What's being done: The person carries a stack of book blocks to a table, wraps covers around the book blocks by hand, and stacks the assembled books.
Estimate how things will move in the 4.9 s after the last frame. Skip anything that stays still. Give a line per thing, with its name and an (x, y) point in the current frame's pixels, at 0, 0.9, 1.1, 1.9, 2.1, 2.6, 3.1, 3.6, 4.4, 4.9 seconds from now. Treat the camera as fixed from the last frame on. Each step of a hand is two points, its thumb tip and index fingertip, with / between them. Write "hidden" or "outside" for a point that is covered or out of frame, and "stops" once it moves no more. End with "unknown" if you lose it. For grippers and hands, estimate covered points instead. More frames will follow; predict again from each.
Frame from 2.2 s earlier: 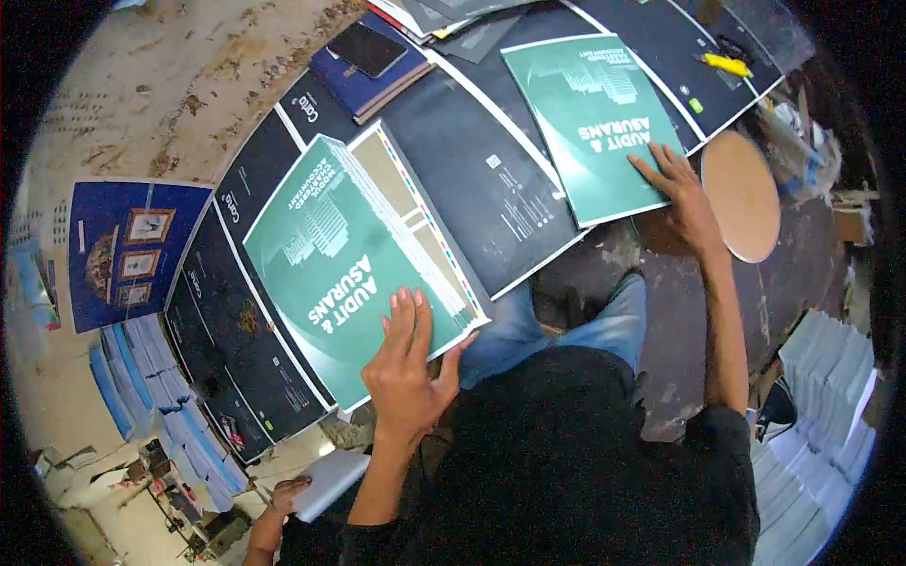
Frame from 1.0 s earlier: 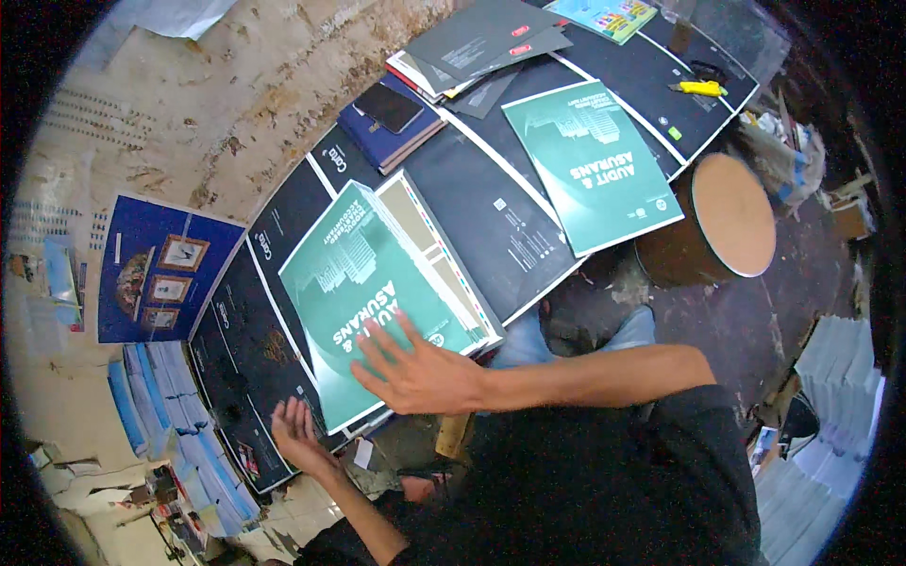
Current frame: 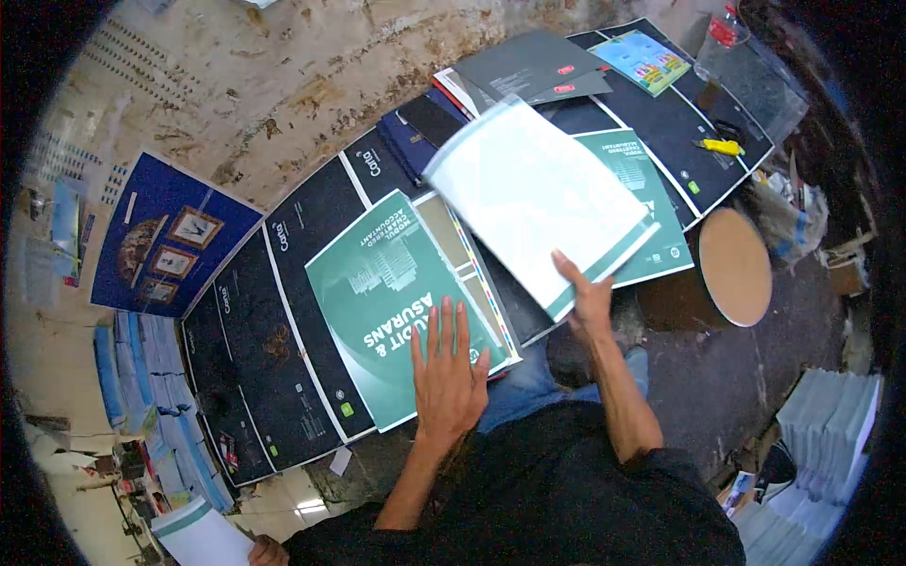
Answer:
green Audit & Asurans book: (538, 205) (620, 214) (627, 214) (627, 214) (627, 214) (627, 214) (627, 214) hidden hidden hidden
green Audit & Asurans book: (394, 304) (394, 304) (394, 304) (395, 302) (389, 310) (419, 233) (567, 213) (631, 216) (637, 211) (637, 211)
left hand: (482, 352)/(458, 306) (488, 373)/(468, 331) (482, 377)/(469, 331) (345, 374)/(355, 354) (275, 395)/(290, 373) (477, 362)/(466, 319) (504, 359)/(471, 312) (495, 367)/(465, 320) (466, 386)/(458, 334) (368, 388)/(368, 366)
right hand: (556, 258)/(575, 244) (647, 290)/(636, 252) (548, 333)/(544, 319) (473, 391)/(445, 371) (431, 382)/(410, 351) (473, 346)/(485, 299) (572, 279)/(583, 274) (683, 281)/(673, 240) (500, 357)/(498, 359) (476, 392)/(453, 374)

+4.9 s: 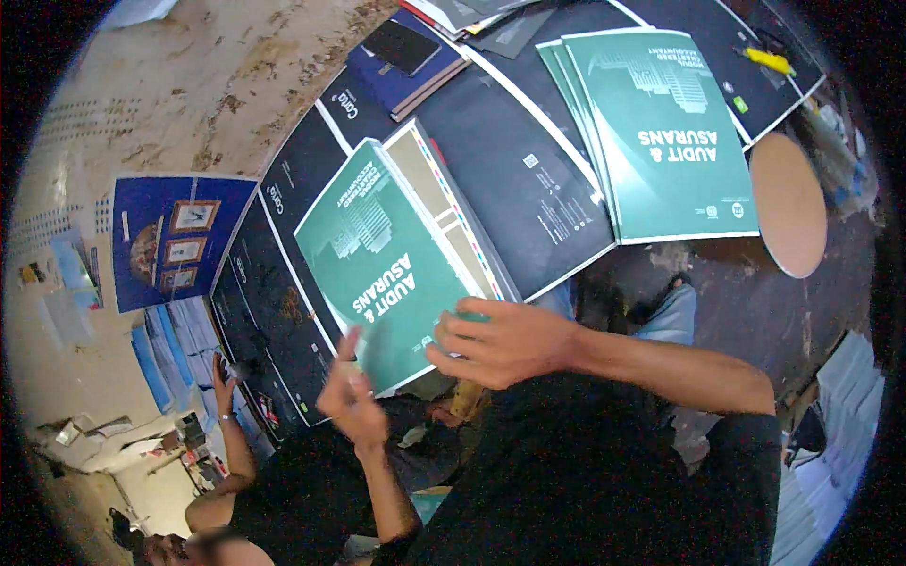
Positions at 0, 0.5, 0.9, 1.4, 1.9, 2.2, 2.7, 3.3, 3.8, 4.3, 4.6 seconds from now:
green Audit & Asurans book: (379, 262) (371, 260) (470, 152) (560, 127) (374, 234) (401, 253) (433, 269) (656, 86) (675, 94) stops
green Audit & Asurans book: hidden hidden (381, 280) (382, 281) (326, 319) (294, 285) (410, 296) (652, 105) (662, 124) hidden hidden
beige and grey printed sheet: (442, 212) (442, 212) (442, 212) (442, 212) (442, 212) (442, 212) (442, 212) (442, 212) (442, 212) (445, 49) outside
left hand: (349, 365)/(354, 337) (375, 334)/(368, 339) (374, 327)/(360, 330) (367, 324)/(361, 326) (285, 306)/(339, 282) (351, 296)/(331, 281) (381, 310)/(360, 280) (597, 89)/(585, 82) (412, 300)/(362, 284) (402, 315)/(363, 298) (403, 309)/(369, 293)
right hand: (465, 363)/(435, 347) (441, 341)/(409, 291) (502, 261)/(513, 244) (582, 207)/(601, 190) (453, 352)/(398, 332) (470, 361)/(415, 345) (485, 287)/(500, 249) (720, 309)/(720, 307) (518, 212)/(528, 213) outside outside

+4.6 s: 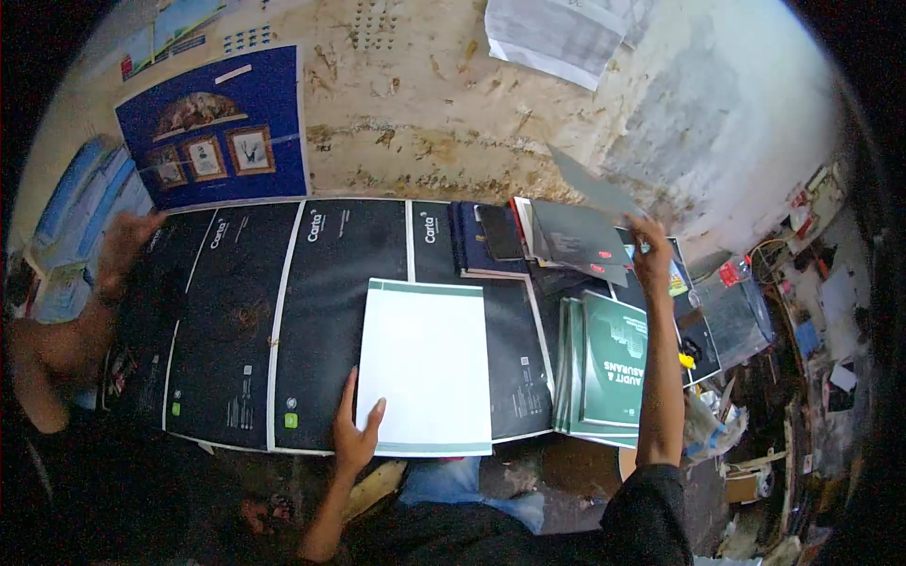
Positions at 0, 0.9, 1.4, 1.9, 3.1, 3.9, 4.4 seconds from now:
beige and grey printed sheet: (602, 191) (568, 237) (568, 237) (568, 237) (568, 237) hidden hidden
stack of green books: (428, 368) (414, 370) (406, 402) (449, 412) (361, 376) (406, 377) (398, 387)
red printed sheet: hidden hidden hidden (446, 452) (427, 379) (589, 216) (528, 233)
left hand: (382, 402)/(354, 371) (381, 462)/(359, 434) (360, 472)/(342, 458) (387, 443)/(357, 363) (350, 398)/(345, 373) (328, 394)/(335, 380) (355, 366)/(338, 355)
right hand: (632, 244)/(627, 218) (464, 427)/(476, 383) (477, 449)/(486, 421) (503, 411)/(508, 383) (481, 372)/(483, 369) (608, 240)/(616, 246) (454, 367)/(453, 345)

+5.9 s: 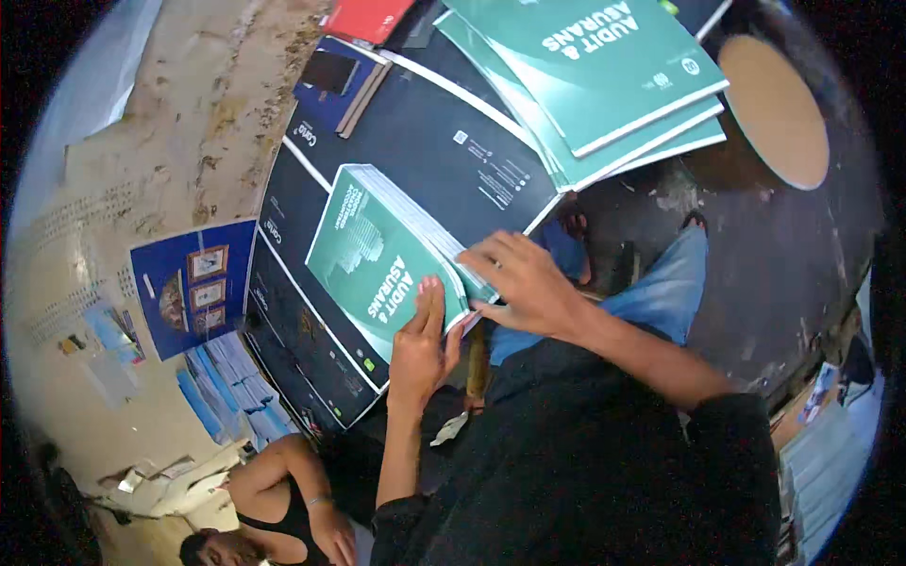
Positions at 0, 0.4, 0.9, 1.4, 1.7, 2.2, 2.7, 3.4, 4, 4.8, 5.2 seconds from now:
green Audit & Asurans book: (379, 266) (376, 278) (430, 62) (590, 53) (591, 54) (591, 54) (591, 54) (591, 54) (591, 54) hidden hidden
green Audit & Asurans book: hidden hidden (389, 270) (389, 270) (389, 270) (389, 270) (388, 275) (378, 287) (450, 154) (619, 38) (585, 40)
left hand: (457, 323)/(435, 285) (311, 399)/(317, 373) (479, 317)/(435, 288) (496, 309)/(454, 270) (479, 319)/(447, 279) (469, 316)/(448, 279) (372, 373)/(383, 367) (383, 343)/(387, 328) unknown
right hand: (476, 301)/(465, 271) (433, 336)/(407, 315) (499, 133)/(525, 114) (667, 152)/(604, 102) (530, 263)/(514, 244) (466, 280)/(490, 293) (468, 296)/(480, 291) (475, 342)/(478, 279) (505, 221)/(519, 205) (695, 137)/(651, 85) (551, 233)/(526, 202)

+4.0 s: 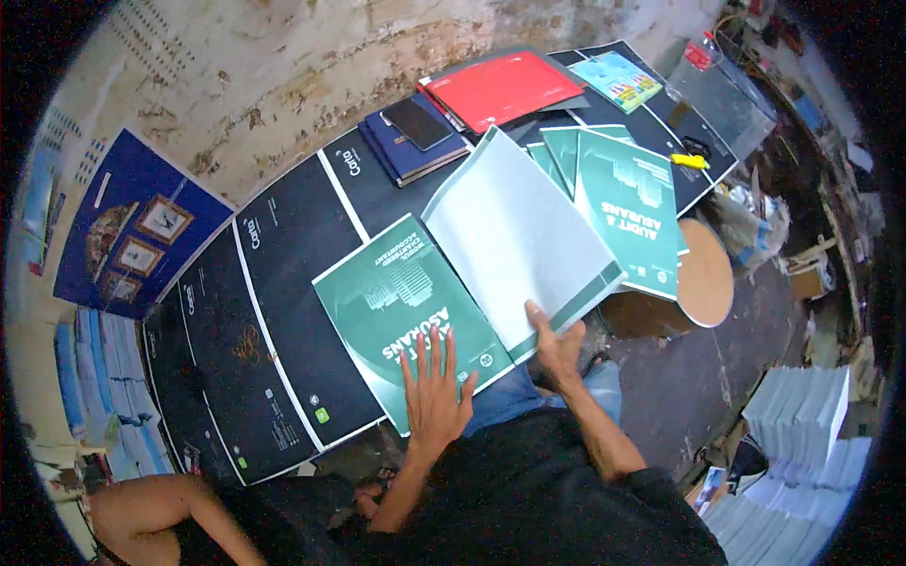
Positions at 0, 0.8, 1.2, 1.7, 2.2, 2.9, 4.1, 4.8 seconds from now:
green Audit & Asurans book: (521, 241) (640, 209) (635, 206) (635, 206) (635, 206) (635, 206) (635, 206) hidden
green Audit & Asurans book: (408, 320) (408, 320) (408, 320) (408, 320) (408, 320) (408, 320) (411, 280) (654, 182)
right hand: (535, 304)/(541, 296) (658, 277)/(647, 241) (572, 318)/(566, 291) (520, 352)/(510, 361) (512, 348)/(505, 345) (490, 370)/(486, 365) (476, 358)/(479, 316) (639, 281)/(645, 274)

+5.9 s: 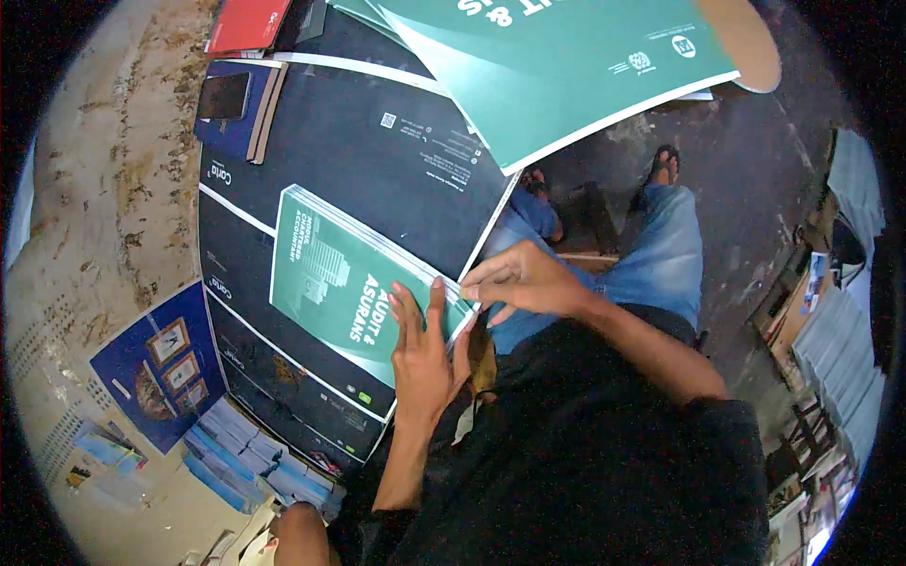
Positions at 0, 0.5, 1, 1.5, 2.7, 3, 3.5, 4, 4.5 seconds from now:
stack of green books: (361, 286) (361, 286) (361, 286) (389, 285) (539, 5) (577, 104) (311, 175) (367, 211) (373, 242)
green Audit & Asurans book: (545, 42) (545, 42) (545, 42) (545, 42) (584, 66) (594, 73) (306, 112) (354, 175) (377, 216)
left hand: (462, 325)/(435, 280) (446, 334)/(433, 287) (340, 372)/(304, 339) (284, 243)/(291, 244) outside (437, 7)/(400, 52) (283, 315)/(231, 297) (344, 311)/(290, 299) (361, 314)/(325, 309)
right hand: (473, 294)/(464, 288) (474, 302)/(467, 289) (511, 300)/(505, 282) (440, 355)/(441, 334) (609, 169)/(597, 139) (719, 157)/(684, 128) (554, 228)/(567, 138) (500, 167)/(506, 93) (466, 240)/(468, 177)

